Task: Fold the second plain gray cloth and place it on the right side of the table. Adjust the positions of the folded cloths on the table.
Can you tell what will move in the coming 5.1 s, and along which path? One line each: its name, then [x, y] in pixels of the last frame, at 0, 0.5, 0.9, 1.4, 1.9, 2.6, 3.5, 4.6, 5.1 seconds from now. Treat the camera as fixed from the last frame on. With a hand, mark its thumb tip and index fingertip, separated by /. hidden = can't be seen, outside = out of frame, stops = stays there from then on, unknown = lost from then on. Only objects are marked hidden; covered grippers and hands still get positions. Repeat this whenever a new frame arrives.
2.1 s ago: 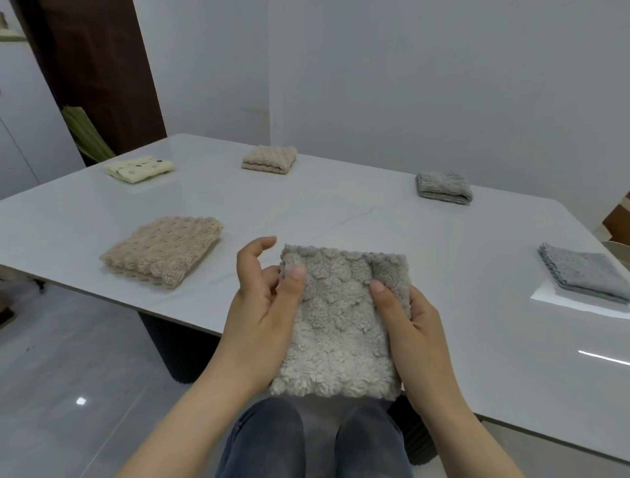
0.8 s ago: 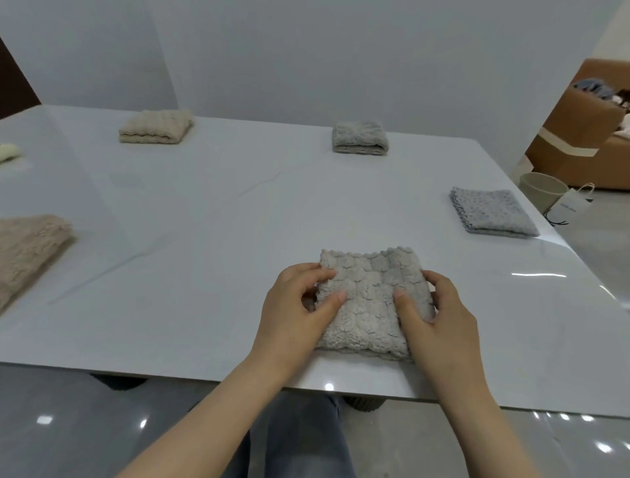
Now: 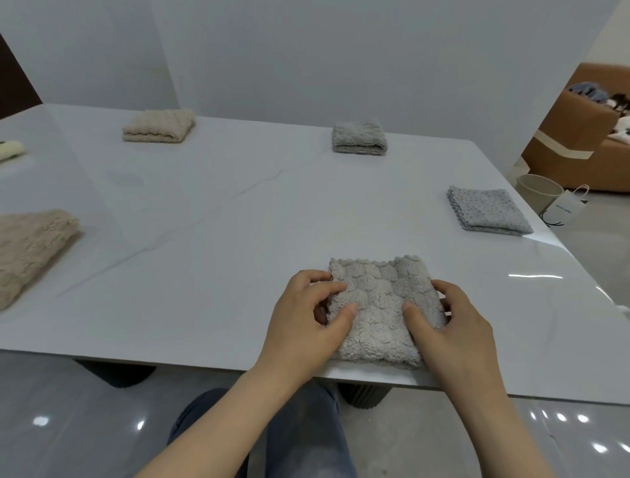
beige textured cloth: [26, 250] [26, 250] [26, 250] [26, 250] [26, 250] [26, 250] [0, 259] [8, 278] outside
left hand: [355, 304]/[351, 283] [318, 292]/[319, 277] [231, 270]/[233, 253] [172, 200]/[174, 186] [104, 91]/[116, 85] outside outside outside outside
right hand: [408, 302]/[423, 277] [385, 286]/[394, 259] [276, 264]/[279, 240] [214, 204]/[219, 187] [170, 76]/[177, 73] outside/[25, 93] outside outside/[23, 219] outside/[20, 219]

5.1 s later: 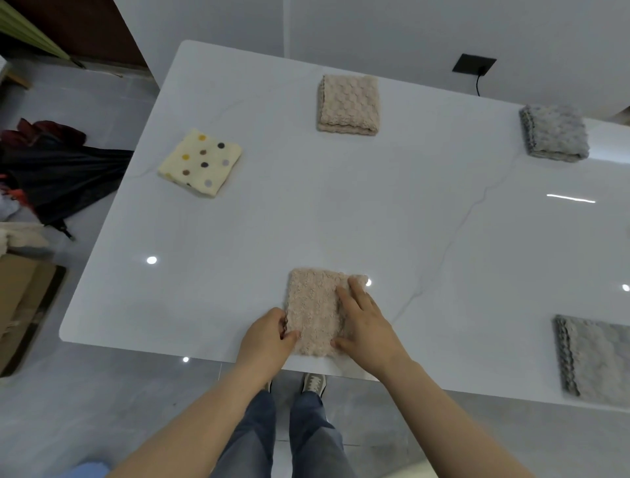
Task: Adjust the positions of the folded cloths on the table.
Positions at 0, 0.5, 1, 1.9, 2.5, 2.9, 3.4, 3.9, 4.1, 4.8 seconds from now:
left hand: [297, 326]/[291, 324] [302, 321]/[295, 319] [298, 313]/[285, 299] [272, 337]/[266, 325] [225, 335]/[226, 322] [86, 338]/[95, 323] [55, 257]/[66, 246] [67, 211]/[79, 203] [46, 192]/[56, 186] [73, 143]/[87, 141]
right hand: [334, 336]/[340, 280] [342, 332]/[346, 277] [344, 322]/[356, 272] [314, 333]/[311, 283] [272, 329]/[276, 286] [151, 330]/[167, 297] [126, 264]/[145, 241] [125, 236]/[151, 221] [104, 228]/[134, 218] [115, 203]/[145, 206]

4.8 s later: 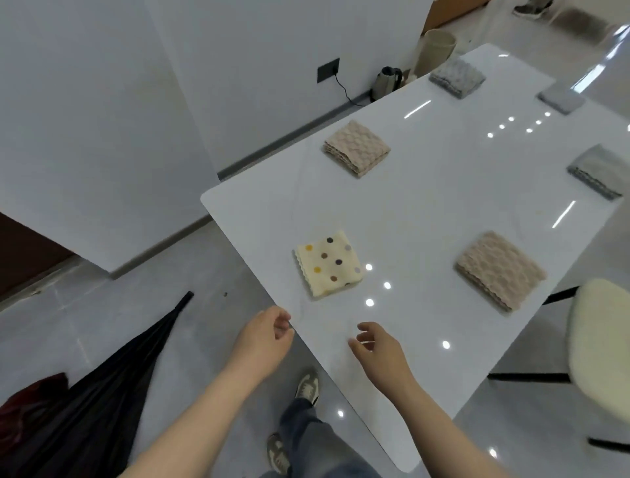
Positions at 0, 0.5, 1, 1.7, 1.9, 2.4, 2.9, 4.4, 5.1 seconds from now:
cream polka-dot cloth: [329, 264] [329, 264] [329, 264] [329, 264] [329, 265] [324, 274] [318, 279] [324, 283] [324, 283]
left hand: [289, 324]/[290, 314] [307, 265]/[309, 259] [305, 233]/[309, 227] [313, 241]/[312, 240] [310, 243]/[308, 247] [303, 258]/[295, 262] [296, 263]/[287, 267] [300, 268]/[293, 276] [297, 260]/[296, 261]
right hand: [352, 335]/[357, 321] [363, 300]/[369, 294] [347, 289]/[356, 296] [342, 275]/[343, 283] [340, 275]/[342, 284] [340, 284]/[345, 289] [333, 289]/[340, 296] [340, 297]/[347, 299] [341, 300]/[353, 302]

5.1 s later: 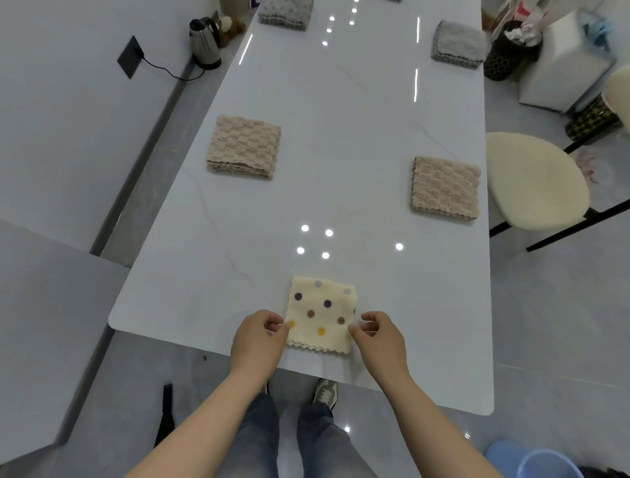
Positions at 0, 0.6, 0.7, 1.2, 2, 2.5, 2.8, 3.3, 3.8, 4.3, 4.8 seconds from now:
left hand: [284, 319]/[283, 319] [229, 315]/[231, 313] [202, 313]/[205, 309] [127, 278]/[130, 279] [158, 199]/[159, 200] [123, 164]/[122, 167] [144, 154]/[145, 156] [178, 118]/[179, 121] [209, 93]/[210, 96] [228, 107]/[243, 113] [230, 111]/[245, 121]
right hand: [353, 323]/[362, 313] [281, 301]/[284, 295] [252, 300]/[258, 292] [181, 278]/[193, 273] [209, 222]/[219, 223] [164, 208]/[174, 212] [177, 205]/[187, 210] [203, 171]/[211, 178] [204, 153]/[212, 166] [230, 156]/[239, 177] [232, 160]/[236, 170]

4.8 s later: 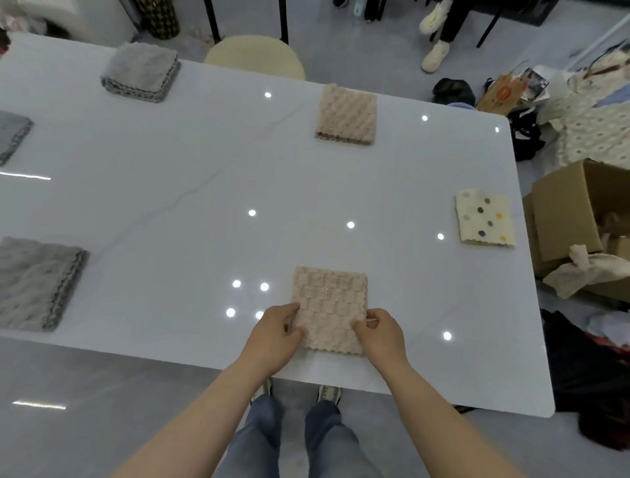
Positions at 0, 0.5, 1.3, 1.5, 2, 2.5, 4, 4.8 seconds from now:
left hand: [302, 322]/[309, 303] [302, 326]/[298, 302] [301, 329]/[296, 306] [298, 325]/[292, 305] [284, 324]/[285, 312] [285, 340]/[287, 331] [11, 389]/[18, 378] outside/[2, 291]
right hand: [355, 317]/[359, 314] [352, 322]/[356, 326] [350, 324]/[356, 331] [354, 321]/[364, 314] [349, 322]/[352, 312] [338, 338]/[343, 328] [76, 364]/[88, 353] [60, 293]/[72, 287]

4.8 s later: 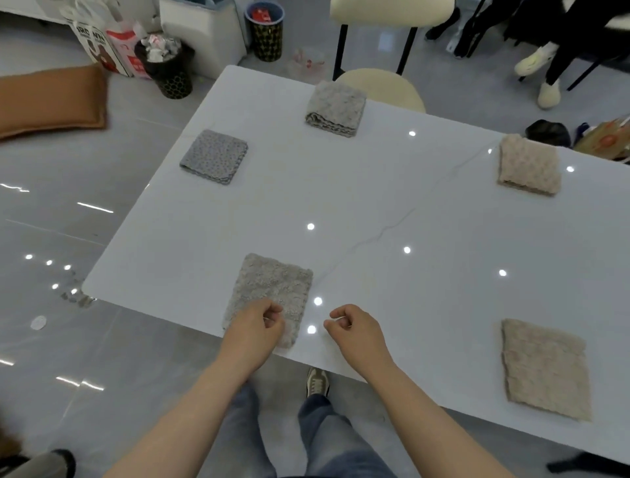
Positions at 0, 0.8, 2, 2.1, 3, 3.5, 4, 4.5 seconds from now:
gray textured cloth: [270, 296] [269, 300] [286, 288] stops
left hand: [279, 315]/[284, 310] [242, 292]/[239, 281] [265, 286]/[261, 272] [265, 287]/[261, 273] [263, 288]/[261, 272] [259, 309]/[271, 284] [253, 298]/[262, 286] [248, 321]/[259, 313]
right hand: [330, 318]/[330, 312] [292, 317]/[307, 312] [309, 304]/[313, 308] [307, 304]/[317, 305] [310, 308]/[320, 309] [301, 321]/[305, 310] [298, 324]/[302, 312] [296, 349]/[301, 337]

